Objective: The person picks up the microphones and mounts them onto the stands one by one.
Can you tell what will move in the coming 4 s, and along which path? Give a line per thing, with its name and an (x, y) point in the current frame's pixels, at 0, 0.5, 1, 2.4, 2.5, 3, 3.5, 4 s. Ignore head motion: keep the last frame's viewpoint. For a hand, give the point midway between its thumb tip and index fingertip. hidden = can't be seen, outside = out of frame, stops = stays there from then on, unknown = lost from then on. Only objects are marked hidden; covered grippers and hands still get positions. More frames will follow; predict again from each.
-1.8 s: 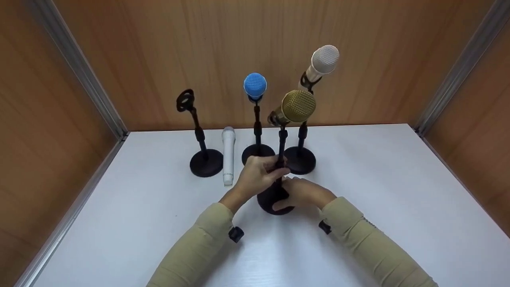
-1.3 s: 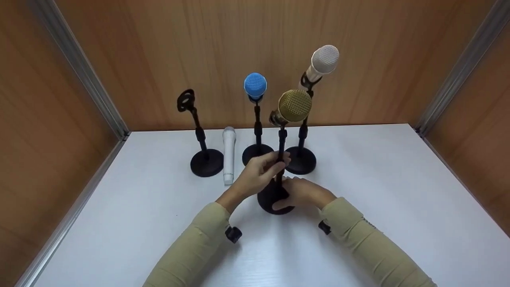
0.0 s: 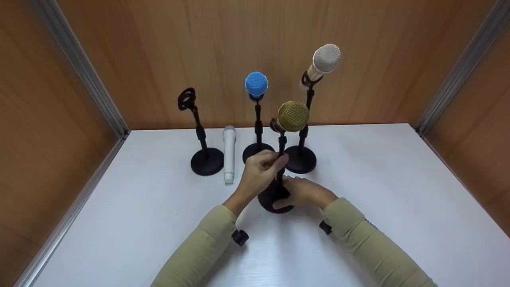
left hand: (283, 160) (284, 159) (285, 163) (283, 166) (284, 166) (283, 166) (269, 170) (270, 199)
right hand: (271, 196) (271, 194) (272, 194) (272, 194) (272, 194) (272, 193) (272, 192) (286, 199)

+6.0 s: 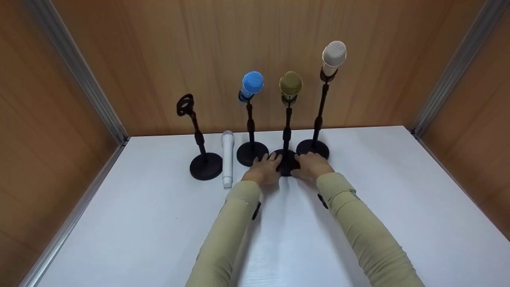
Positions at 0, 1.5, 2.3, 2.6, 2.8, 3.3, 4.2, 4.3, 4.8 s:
white microphone: (228, 159) (228, 159) (228, 159) (228, 159) (224, 158) (224, 159) (225, 156) (226, 156) (238, 158)
left hand: (277, 164) (248, 162) (202, 165) stops
right hand: (290, 164) (293, 162) (233, 155) (225, 155) (224, 158) (222, 164) (224, 158) (226, 157) (233, 148)

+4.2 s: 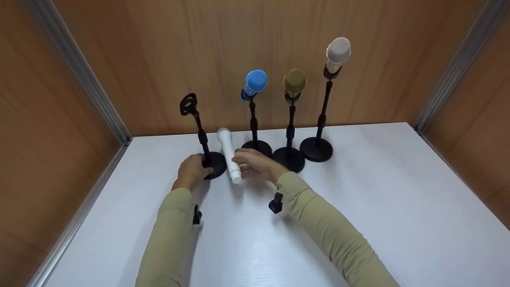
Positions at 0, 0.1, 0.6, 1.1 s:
white microphone: (229, 155) (231, 155) (244, 157) (262, 159)
right hand: (228, 157) (230, 156) (236, 147) (252, 146)

